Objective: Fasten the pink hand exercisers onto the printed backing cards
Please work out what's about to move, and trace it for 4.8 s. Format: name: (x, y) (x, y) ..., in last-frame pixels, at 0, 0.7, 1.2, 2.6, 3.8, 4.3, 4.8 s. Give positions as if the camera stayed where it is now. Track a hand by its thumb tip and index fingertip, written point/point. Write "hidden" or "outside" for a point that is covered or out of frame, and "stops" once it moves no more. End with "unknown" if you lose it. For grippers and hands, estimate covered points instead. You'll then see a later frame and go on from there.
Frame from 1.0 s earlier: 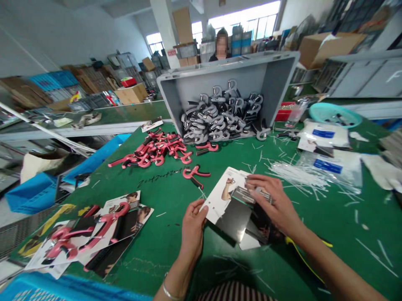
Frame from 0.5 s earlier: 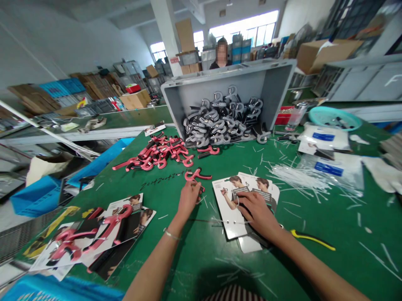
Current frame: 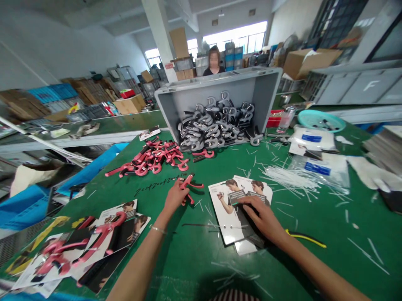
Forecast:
pink hand exerciser: (204, 183) (231, 190) (235, 207) (240, 215) (239, 215) (239, 215) (240, 210)
right hand: (245, 205)/(239, 202) (242, 199)/(238, 195) (247, 216)/(245, 208) (239, 207)/(237, 212) (238, 209)/(237, 214) (237, 209)/(236, 213) (238, 208)/(236, 205)

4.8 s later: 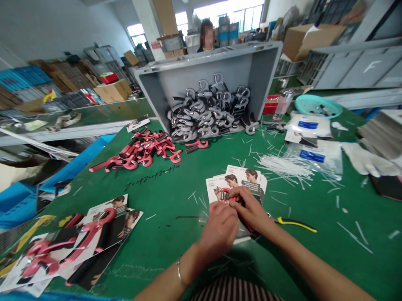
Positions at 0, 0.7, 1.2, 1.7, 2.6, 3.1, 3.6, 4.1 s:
pink hand exerciser: (234, 205) (228, 211) (230, 194) stops
printed backing card: (230, 209) (227, 211) (227, 197) stops
white zip tie: hidden (220, 231) (222, 220) (227, 209) (233, 206) stops
left hand: (234, 217)/(237, 222) (233, 243)/(217, 226) (219, 215)/(223, 213) (226, 213)/(225, 206) (230, 207)/(231, 207) (229, 208)/(230, 207) (232, 210)/(233, 212) (230, 209)/(233, 211)
right hand: (232, 201)/(230, 198) (238, 235)/(234, 231) (237, 210)/(240, 215) (236, 205)/(235, 208) (239, 205)/(240, 207) (239, 205)/(238, 206) (236, 209)/(238, 211) (238, 209)/(237, 210)

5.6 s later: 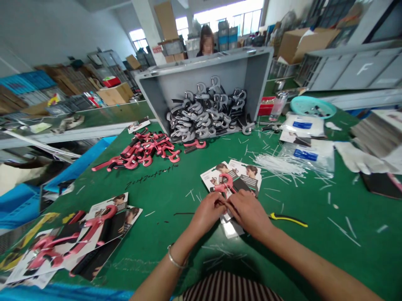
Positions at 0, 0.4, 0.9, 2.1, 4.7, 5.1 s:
pink hand exerciser: (226, 186) (226, 188) (230, 190) (211, 193) hidden hidden
printed backing card: (224, 190) (222, 191) (225, 192) (217, 197) hidden hidden
yellow and black cutting pliers: (281, 223) (281, 223) (281, 223) (271, 228) hidden (294, 219)
left hand: (224, 206)/(227, 206) (219, 206)/(222, 203) (239, 202)/(242, 201) (205, 202)/(201, 192) unknown
right hand: (228, 204)/(231, 207) (237, 201)/(234, 207) (245, 200)/(242, 202) (274, 230)/(260, 222) unknown

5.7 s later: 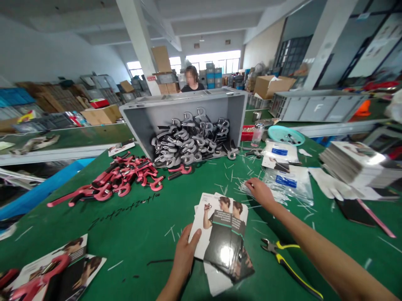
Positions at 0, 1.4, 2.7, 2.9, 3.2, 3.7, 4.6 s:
printed backing card: (219, 232) (212, 239) (177, 254) (182, 254) (188, 256) (188, 257) (185, 263)
white zip tie: (247, 184) (211, 239) (196, 237) (196, 236) (195, 238) (195, 238) hidden
left hand: (200, 230)/(200, 223) (204, 261)/(208, 268) (167, 246)/(176, 243) unknown
right hand: (247, 184)/(246, 187) (206, 251)/(211, 256) (189, 242)/(186, 243) (187, 243)/(186, 244) (195, 238)/(193, 240) (196, 239)/(194, 241) (186, 256)/(184, 261)

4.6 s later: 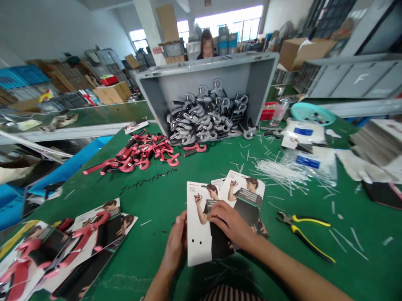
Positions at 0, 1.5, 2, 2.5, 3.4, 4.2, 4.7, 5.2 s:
printed backing card: (210, 222) (218, 220) (244, 264) (243, 255) (234, 218) (230, 200) (229, 214) (227, 217)
white zip tie: hidden (275, 190) (244, 190) (236, 216) (222, 186) (223, 172) (210, 188) (208, 191)
left hand: (187, 216)/(194, 209) (199, 216)/(201, 211) (224, 238)/(226, 236) (224, 229)/(227, 228) (216, 198)/(215, 196) (214, 194)/(214, 191) (196, 217)/(201, 215) (212, 204)/(212, 201)
right hand: (211, 218)/(209, 222) (277, 199)/(276, 198) (250, 205)/(250, 206) (232, 224)/(234, 226) (219, 196)/(217, 196) (217, 179)/(215, 181) (212, 188)/(211, 191) (213, 190)/(212, 192)

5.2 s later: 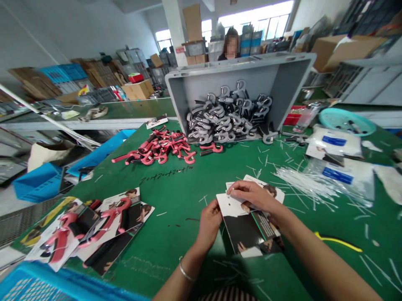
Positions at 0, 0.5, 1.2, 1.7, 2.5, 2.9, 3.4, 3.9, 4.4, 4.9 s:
printed backing card: (246, 222) (248, 228) (249, 234) (250, 236) (240, 209) (249, 210) (253, 211) (251, 211) (256, 214) (257, 221)
pink hand exerciser: hidden hidden hidden hidden (187, 154) (187, 154) (188, 154) (197, 192) (203, 210) (249, 193)
white zip tie: (228, 193) (230, 201) (229, 204) (225, 201) (218, 195) (232, 218) (231, 219) (231, 219) (231, 219) hidden
left hand: (230, 207)/(229, 203) (230, 213)/(236, 210) (229, 218)/(235, 213) (224, 212)/(225, 207) (217, 205)/(212, 203) (221, 207)/(220, 209) (186, 162)/(192, 157) (199, 196)/(197, 192) (193, 200)/(191, 200) (238, 200)/(229, 205)
right hand: (233, 193)/(230, 195) (236, 202)/(230, 202) (234, 205)/(230, 207) (231, 219)/(229, 212) (260, 205)/(257, 203) (246, 209)/(243, 209) (255, 204)/(250, 206) (255, 205)/(250, 207) (253, 239)/(248, 241) (255, 201)/(260, 209)

